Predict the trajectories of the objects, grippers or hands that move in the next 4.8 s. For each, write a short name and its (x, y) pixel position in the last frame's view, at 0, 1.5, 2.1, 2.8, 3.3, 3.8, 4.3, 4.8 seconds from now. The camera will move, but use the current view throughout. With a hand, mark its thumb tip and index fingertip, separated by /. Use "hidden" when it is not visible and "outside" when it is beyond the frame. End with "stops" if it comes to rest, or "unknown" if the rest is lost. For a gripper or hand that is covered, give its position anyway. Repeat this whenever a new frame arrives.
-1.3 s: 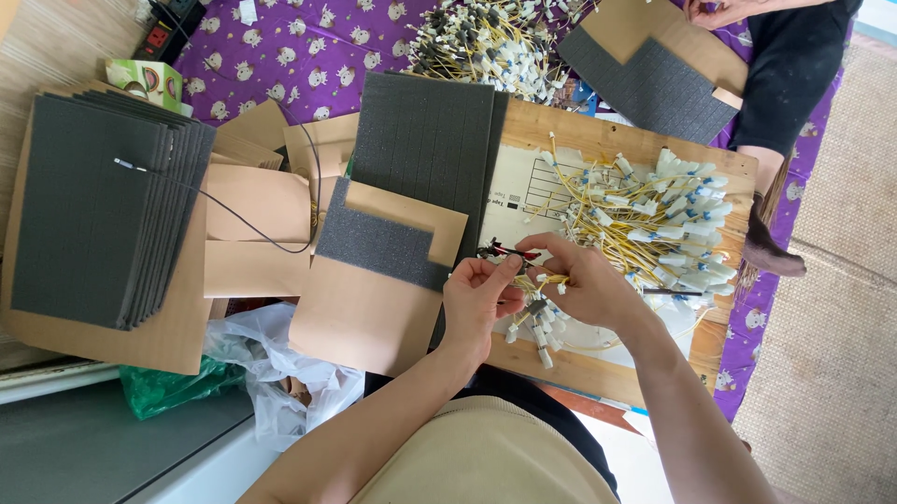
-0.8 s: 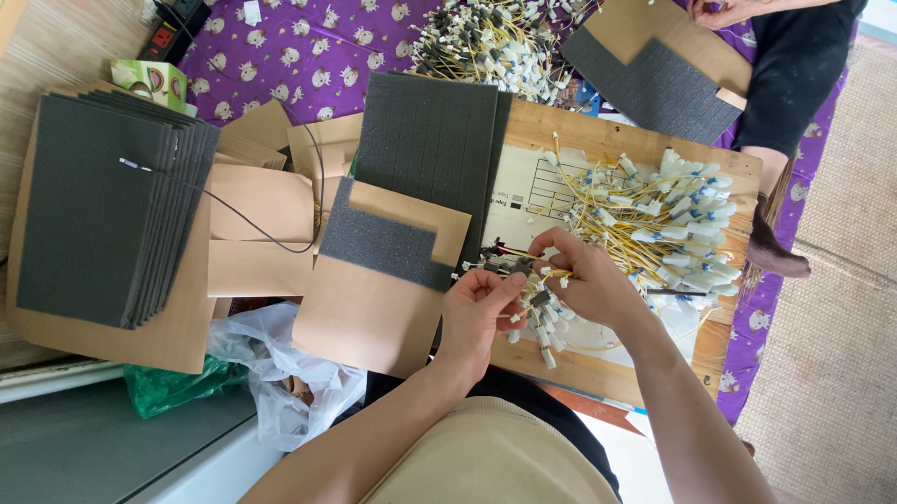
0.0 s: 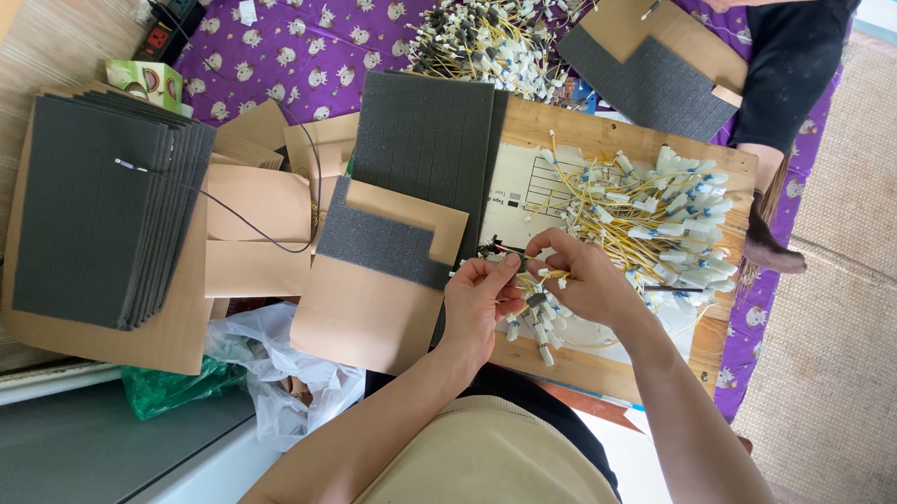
yellow wire with white connectors: (538, 263) (529, 281) (524, 296) (524, 298) hidden hidden hidden hidden
yellow wire with white connectors: hidden hidden hidden hidden (541, 267) (517, 249) (529, 250) (529, 252)
grey foam strip: (520, 263) (517, 272) (516, 293) (513, 292) hidden hidden hidden hidden
left hand: (515, 256)/(500, 273) (485, 244)/(508, 233) (522, 311)/(517, 238) (552, 305)/(540, 277) (507, 261)/(508, 259) (474, 241)/(478, 246) (341, 216)/(353, 184) (346, 217)/(320, 196)
right hand: (545, 278)/(525, 256) (533, 289)/(530, 281) (530, 292)/(526, 286) (520, 288)/(520, 271) (529, 269)/(526, 265) (516, 258)/(507, 240) (526, 265)/(519, 254) (523, 264)/(522, 253)

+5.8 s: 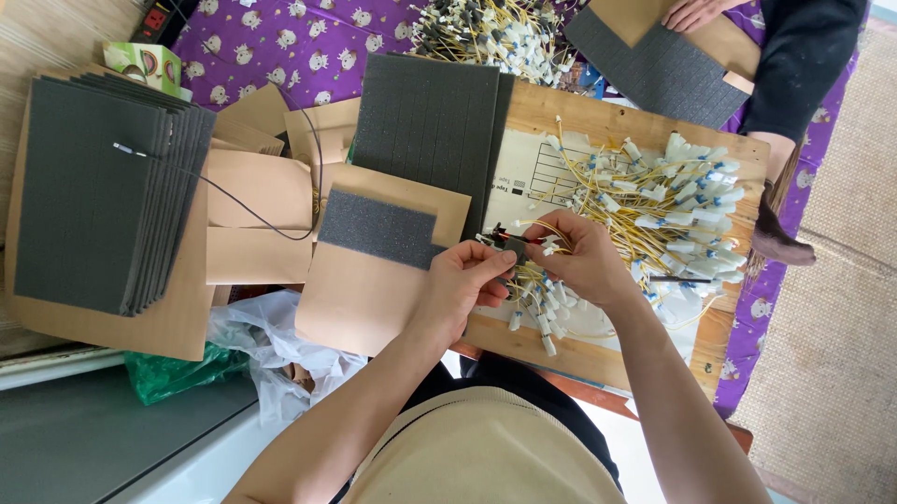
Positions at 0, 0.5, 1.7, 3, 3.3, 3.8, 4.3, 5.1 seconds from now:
yellow wire with white connectors: (533, 241) (535, 245) (533, 252) (528, 256) (541, 253) (607, 215) (551, 252) (537, 265)
grey foam strip: (512, 251) (522, 252) (516, 254) (518, 259) (528, 253) (589, 216) (539, 255) (527, 282)
left hand: (516, 255)/(503, 262) (517, 251)/(503, 261) (516, 254)/(502, 266) (499, 255)/(499, 240) (502, 266)/(504, 265) (495, 280)/(491, 276) (500, 253)/(507, 263) (531, 283)/(535, 250)
right hand: (529, 254)/(529, 236) (535, 251)/(526, 238) (540, 258)/(530, 244) (548, 256)/(546, 249) (557, 253)/(557, 245) (611, 221)/(608, 226) (564, 244)/(568, 236) (541, 268)/(544, 263)

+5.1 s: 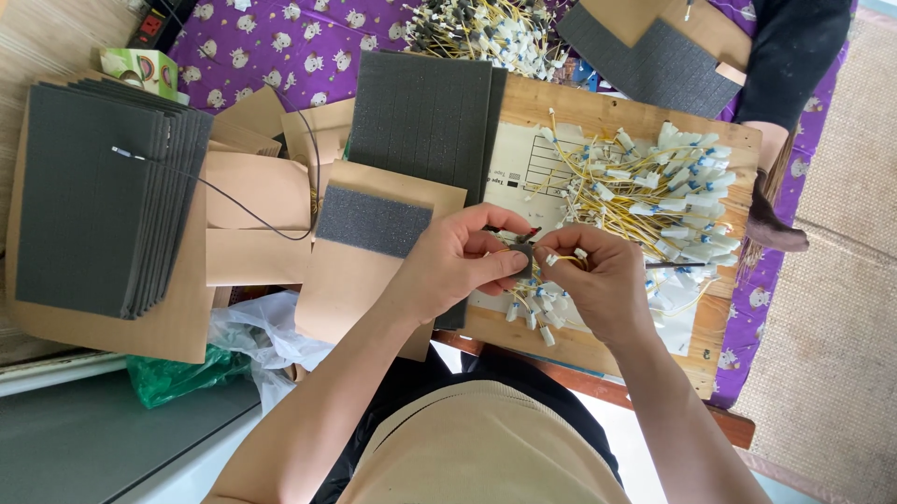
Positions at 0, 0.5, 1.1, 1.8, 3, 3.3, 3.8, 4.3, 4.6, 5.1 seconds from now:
grey foam strip: (520, 256) (514, 238) (518, 253) (493, 252) hidden hidden hidden hidden hidden hidden
grey foam strip: hidden hidden hidden hidden hidden (425, 226) (414, 228) (421, 235) (417, 232) (508, 244)
left hand: (526, 265)/(530, 234) (514, 253)/(508, 198) (517, 279)/(526, 199) (506, 260)/(499, 240) (487, 210)/(487, 209) (424, 243)/(436, 212) (421, 247)/(404, 222) (425, 254)/(424, 228) (423, 249)/(408, 224) (502, 256)/(492, 251)
right hand: (536, 252)/(539, 247) (535, 253)/(540, 246) (544, 263)/(536, 255) (599, 225)/(584, 200) (519, 229)/(517, 224) (528, 237)/(528, 231) (532, 246)/(528, 235) stops

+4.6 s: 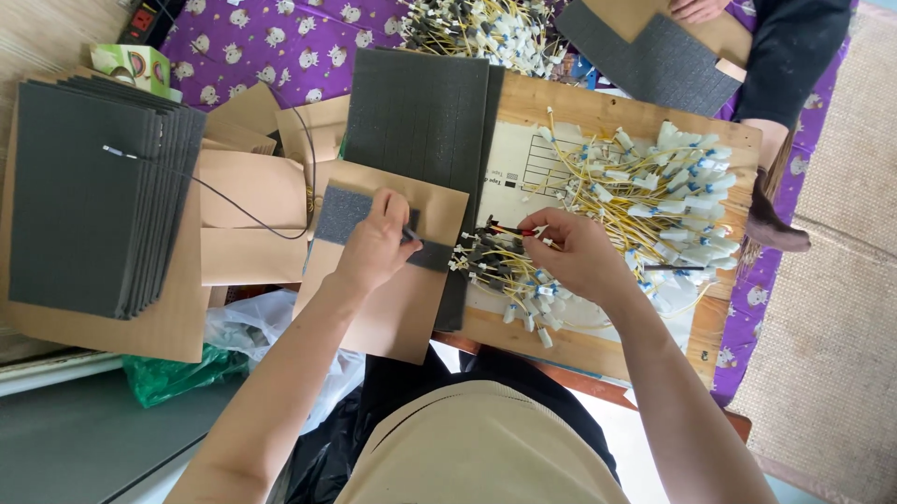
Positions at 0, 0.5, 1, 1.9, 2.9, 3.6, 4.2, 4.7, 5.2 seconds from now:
yellow wire with white connectors: (524, 232) (523, 232) (524, 235) (527, 255) (524, 257) (524, 256) (521, 272) hidden hidden
yellow wire with white connectors: hidden hidden hidden hidden hidden hidden hidden (560, 293) (557, 262)
grey foam strip: (411, 232) (502, 246) (509, 243) (507, 256) (510, 255) (495, 249) hidden hidden hidden
left hand: (417, 249)/(401, 225) (496, 258)/(486, 252) (505, 243)/(491, 252) (502, 236)/(520, 237) (513, 275)/(506, 200) (497, 250)/(492, 245) (510, 282)/(509, 275) (405, 238)/(422, 198) (399, 243)/(393, 221)
right hand: (531, 246)/(521, 233) (529, 244)/(520, 230) (532, 244)/(521, 232) (529, 255)/(529, 253) (525, 257)/(522, 262) (603, 209)/(588, 194) (626, 246)/(609, 258) (544, 297)/(550, 299) (559, 270)/(559, 266)

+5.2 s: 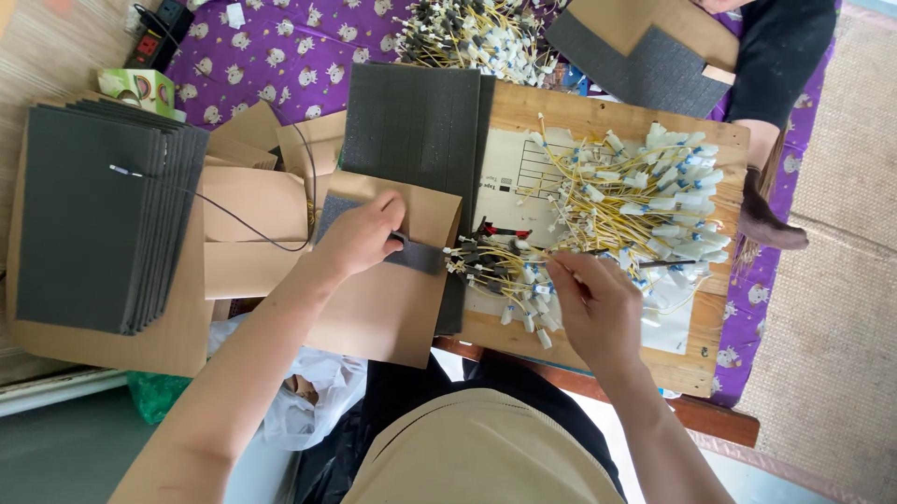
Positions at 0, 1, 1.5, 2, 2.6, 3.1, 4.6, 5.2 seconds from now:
yellow wire with white connectors: (552, 258) (517, 231) (516, 232) (525, 233) (521, 240) (527, 238) (518, 264) (510, 275)
grey foam strip: (398, 235) (397, 208) (488, 249) (507, 240) (510, 243) (510, 222) (488, 256) hidden
left hand: (399, 247)/(392, 226) (399, 233)/(382, 210) (492, 254)/(477, 255) (502, 244)/(494, 253) (512, 223)/(500, 250) (464, 203)/(505, 229) (508, 274)/(490, 232) (534, 285)/(530, 275)
right hand: (554, 265)/(554, 261) (510, 226)/(505, 222) (511, 234)/(502, 225) (523, 240)/(507, 214) (522, 242)/(516, 231) (529, 243)/(527, 241) (583, 227)/(576, 197) (523, 262)/(540, 180)

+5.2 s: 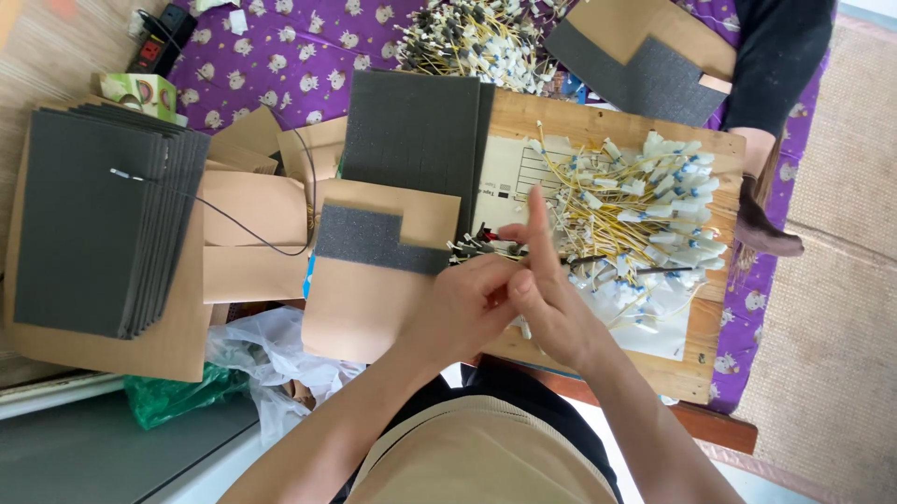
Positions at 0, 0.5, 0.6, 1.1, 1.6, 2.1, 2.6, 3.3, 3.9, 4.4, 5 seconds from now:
yellow wire with white connectors: hidden (505, 236) (507, 236) (519, 240) (519, 241) (519, 240) (519, 238) (520, 243) (530, 251) (523, 258) (525, 264)
grey foam strip: hidden hidden hidden (396, 230) (382, 230) (482, 260) (504, 247) (503, 247) (512, 251) (509, 245) (508, 259)
left hand: (530, 294)/(527, 284) (481, 217)/(481, 223) (472, 215)/(472, 222) (390, 245)/(402, 219) (390, 247)/(372, 232) (476, 269)/(460, 247) (496, 252)/(492, 252) (493, 241)/(494, 268) (498, 236)/(517, 237) (503, 247)/(503, 228) (504, 287)/(508, 224)
right hand: (519, 273)/(537, 191) (503, 241)/(502, 205) (506, 242)/(503, 234) (521, 252)/(518, 240) (521, 254)/(521, 238) (527, 253)/(518, 242) (528, 250)/(515, 239) (524, 249)/(519, 243) (530, 256)/(530, 250) (528, 265)/(522, 259) (526, 269)/(521, 272)

